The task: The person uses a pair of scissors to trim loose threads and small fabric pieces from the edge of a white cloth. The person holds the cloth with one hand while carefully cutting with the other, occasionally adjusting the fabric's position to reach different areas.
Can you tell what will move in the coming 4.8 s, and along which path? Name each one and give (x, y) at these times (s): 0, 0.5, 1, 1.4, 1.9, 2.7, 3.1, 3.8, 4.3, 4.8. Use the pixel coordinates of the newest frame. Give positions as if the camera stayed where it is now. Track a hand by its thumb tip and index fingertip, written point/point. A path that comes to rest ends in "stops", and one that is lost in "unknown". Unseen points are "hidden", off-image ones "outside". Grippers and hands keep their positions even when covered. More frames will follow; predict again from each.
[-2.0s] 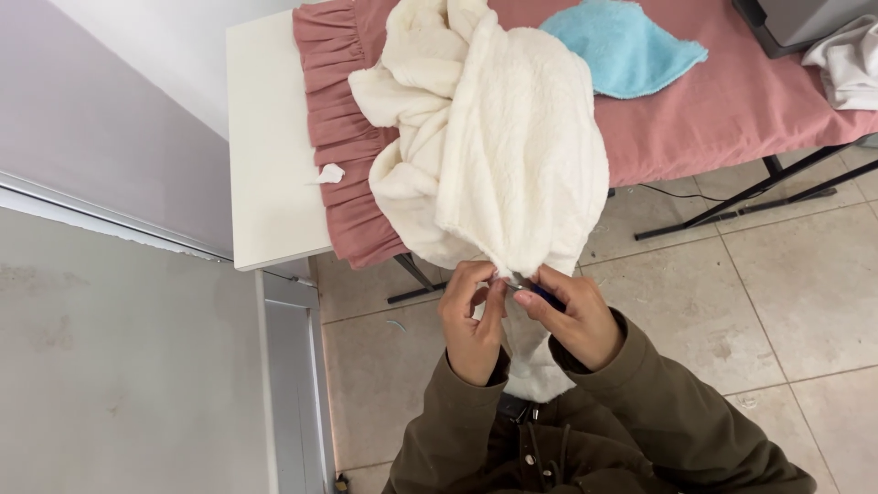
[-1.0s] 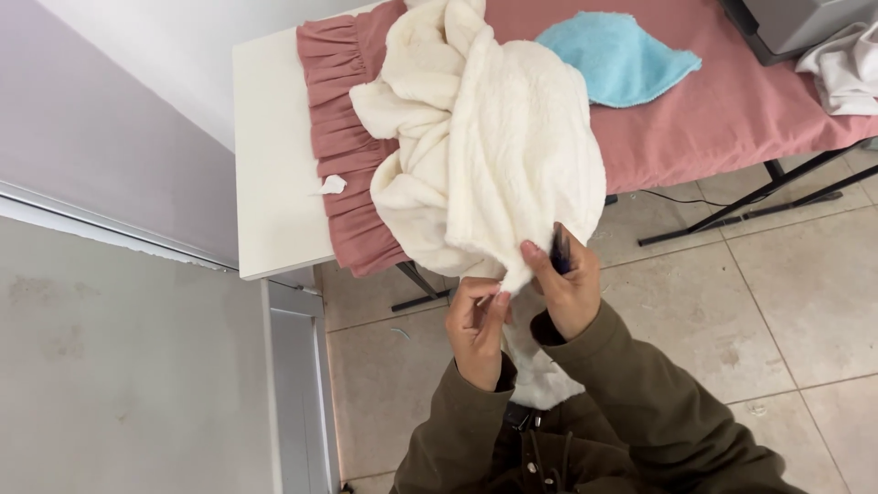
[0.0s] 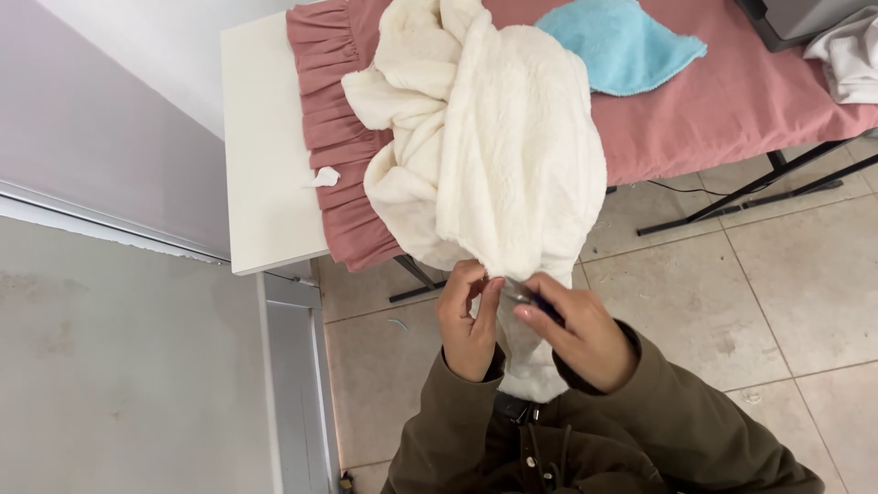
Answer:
small dark blue thread scissors: (535, 301) (537, 296) (541, 297) (532, 290) (550, 266) (557, 257) (542, 304) (538, 299) (543, 306) (535, 299)
left hand: (500, 278)/(492, 279) (504, 282)/(498, 282) (506, 289)/(499, 285) (511, 289)/(503, 288) (512, 294)/(511, 292) (494, 276)/(495, 289) (502, 285)/(498, 284) (500, 290)/(496, 286) (500, 291)/(494, 291) (505, 296)/(502, 289)
right hand: (519, 309)/(523, 303) (520, 304)/(524, 306) (524, 303)/(524, 312) (532, 292)/(520, 307) (515, 263)/(509, 248) (530, 260)/(540, 255) (522, 313)/(532, 304) (523, 307)/(524, 316) (531, 313)/(535, 329) (528, 304)/(514, 311)

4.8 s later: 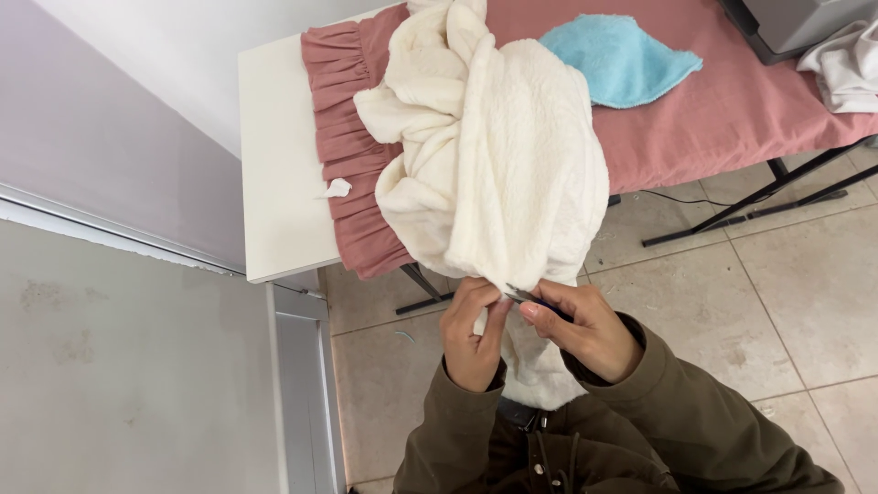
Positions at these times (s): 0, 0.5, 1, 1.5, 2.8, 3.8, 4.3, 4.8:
small dark blue thread scissors: (535, 301) (526, 300) (524, 299) (574, 308) (564, 275) (534, 309) (523, 301) (558, 275)
right hand: (528, 305)/(516, 313) (536, 304)/(535, 330) (538, 300)/(531, 328) (547, 327)/(547, 305) (545, 279)/(545, 265) (520, 319)/(528, 327) (527, 304)/(523, 328) (520, 284)/(539, 259)

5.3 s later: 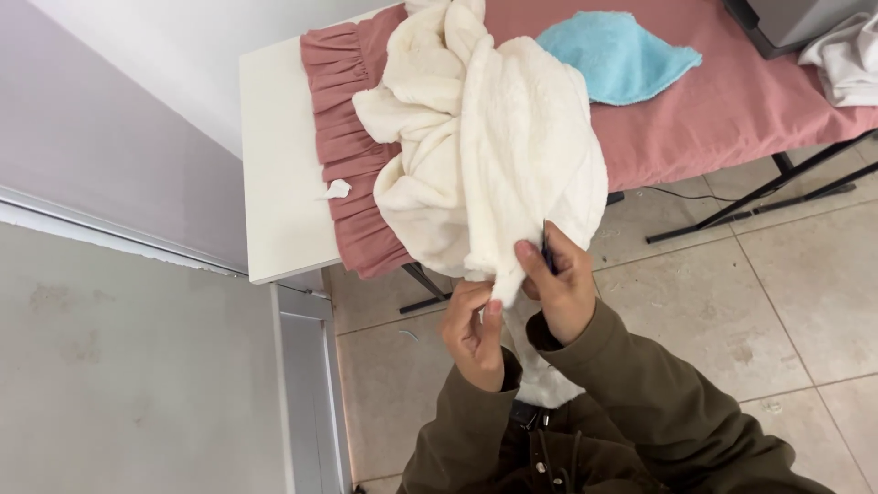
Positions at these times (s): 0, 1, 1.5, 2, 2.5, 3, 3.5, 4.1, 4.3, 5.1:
small dark blue thread scissors: (547, 252) (533, 304) (526, 299) (556, 291) (536, 292) (552, 290) (529, 305) (531, 299) (530, 298) (564, 274)
left hand: (496, 299)/(501, 291) (489, 287)/(485, 284) (490, 291)/(487, 287) (488, 291)/(487, 289) (491, 294)/(491, 288) (482, 270)/(481, 272) (491, 282)/(483, 280) (495, 288)/(485, 283) (496, 289)/(489, 284) (489, 288)/(488, 286)
right hand: (521, 246)/(514, 246) (507, 311)/(518, 301) (506, 306)/(519, 315) (531, 302)/(536, 297) (530, 271)/(513, 253) (536, 275)/(520, 254) (508, 317)/(514, 297) (512, 310)/(519, 301) (510, 306)/(520, 306) (528, 295)/(540, 253)

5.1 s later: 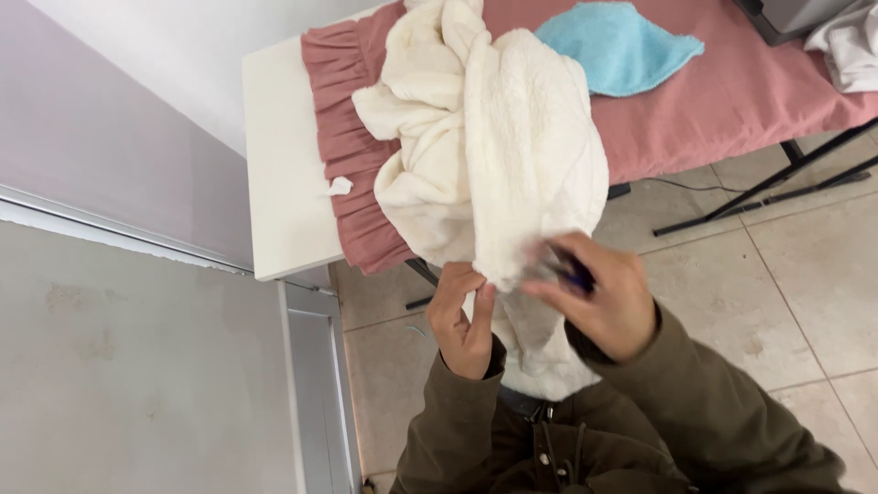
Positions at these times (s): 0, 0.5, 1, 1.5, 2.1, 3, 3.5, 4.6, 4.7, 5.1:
small dark blue thread scissors: (565, 268) (526, 267) (527, 265) (533, 246) (539, 240) (532, 291) (516, 277) (538, 247) (541, 246) (563, 291)
left hand: (490, 282)/(489, 280) (492, 276)/(492, 271) (492, 271)/(487, 267) (504, 265)/(482, 263) (484, 247)/(493, 261) (486, 261)/(498, 270) (496, 265)/(495, 281) (506, 255)/(495, 258) (494, 252)/(495, 259) (488, 265)/(497, 269)
right hand: (529, 289)/(541, 246) (524, 262)/(529, 249) (526, 256)/(478, 234) (514, 261)/(502, 235) (514, 247)/(508, 235) (535, 277)/(514, 305) (527, 277)/(529, 306) (512, 262)/(510, 245) (515, 258)/(514, 246) (546, 296)/(535, 293)

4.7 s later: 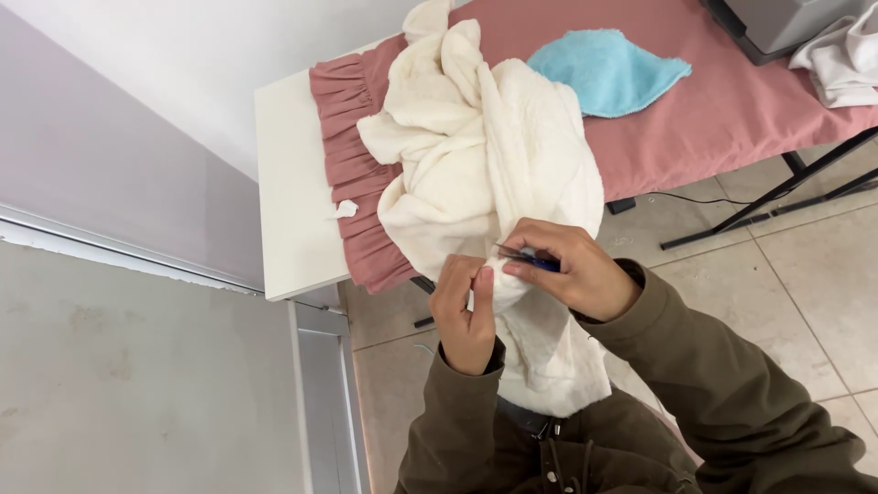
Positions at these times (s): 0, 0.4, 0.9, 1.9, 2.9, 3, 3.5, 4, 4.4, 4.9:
white fleece cloth: (499, 184) (496, 185) (494, 184) (500, 190) (500, 187) (494, 188) (499, 188) (490, 203) (491, 199) (484, 189)
small dark blue thread scissors: (534, 259) (557, 302) (533, 317) (515, 303) (550, 247) (563, 256) (630, 304) (700, 354) (671, 343) (570, 367)
left hand: (487, 267)/(490, 274) (482, 280)/(492, 283) (482, 286)/(491, 285) (496, 295)/(500, 296) (466, 286)/(464, 270) (433, 281)/(447, 270) (399, 281)/(401, 260) (386, 315)/(388, 301) (380, 326)/(402, 328) (480, 324)/(472, 297)
right hand: (509, 272)/(508, 260) (540, 308)/(530, 305) (514, 325)/(512, 321) (527, 304)/(520, 327) (518, 244)/(506, 242) (574, 312)/(565, 313) (756, 459)/(725, 469) (701, 341)/(682, 377) (663, 327)/(654, 361) (546, 382)/(560, 350)

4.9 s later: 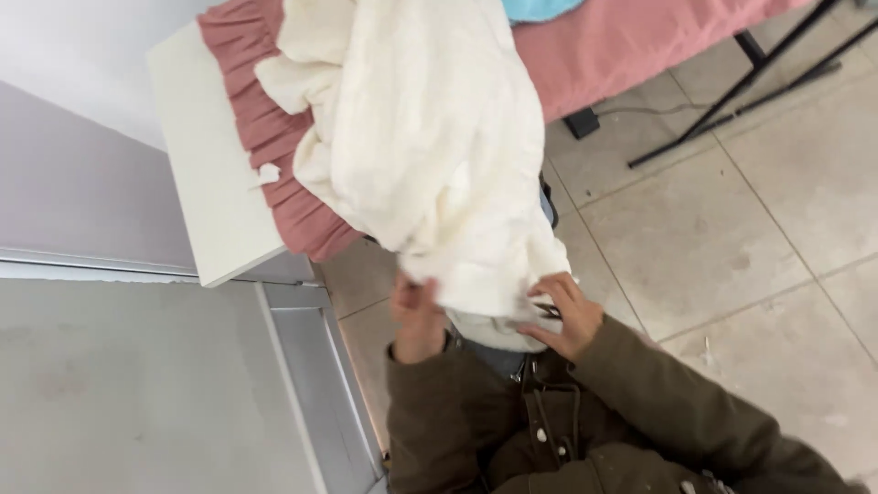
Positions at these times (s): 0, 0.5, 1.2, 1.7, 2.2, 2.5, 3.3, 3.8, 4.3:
white fleece cloth: (431, 134) (431, 141) (443, 147) (446, 138) (448, 134) (442, 133) (442, 130) (440, 126) (418, 148)
small dark blue thread scissors: (545, 310) (531, 325) (556, 338) (594, 296) (568, 262) (520, 251) (541, 274) (590, 285) (595, 305)
left hand: (447, 279)/(437, 252) (419, 279)/(415, 269) (518, 300)/(493, 245) (337, 80)/(292, 12) (428, 199)/(439, 220) (433, 221)/(445, 219) (449, 230)/(452, 234) (469, 238)/(458, 237) (316, 189)/(246, 157)
right hand: (522, 328)/(533, 295) (507, 328)/(520, 309) (529, 334)/(530, 313) (568, 281)/(576, 273) (513, 246)/(517, 239) (485, 238)/(509, 221) (513, 264)/(522, 255) (567, 274)/(575, 266) (567, 308)/(576, 293)

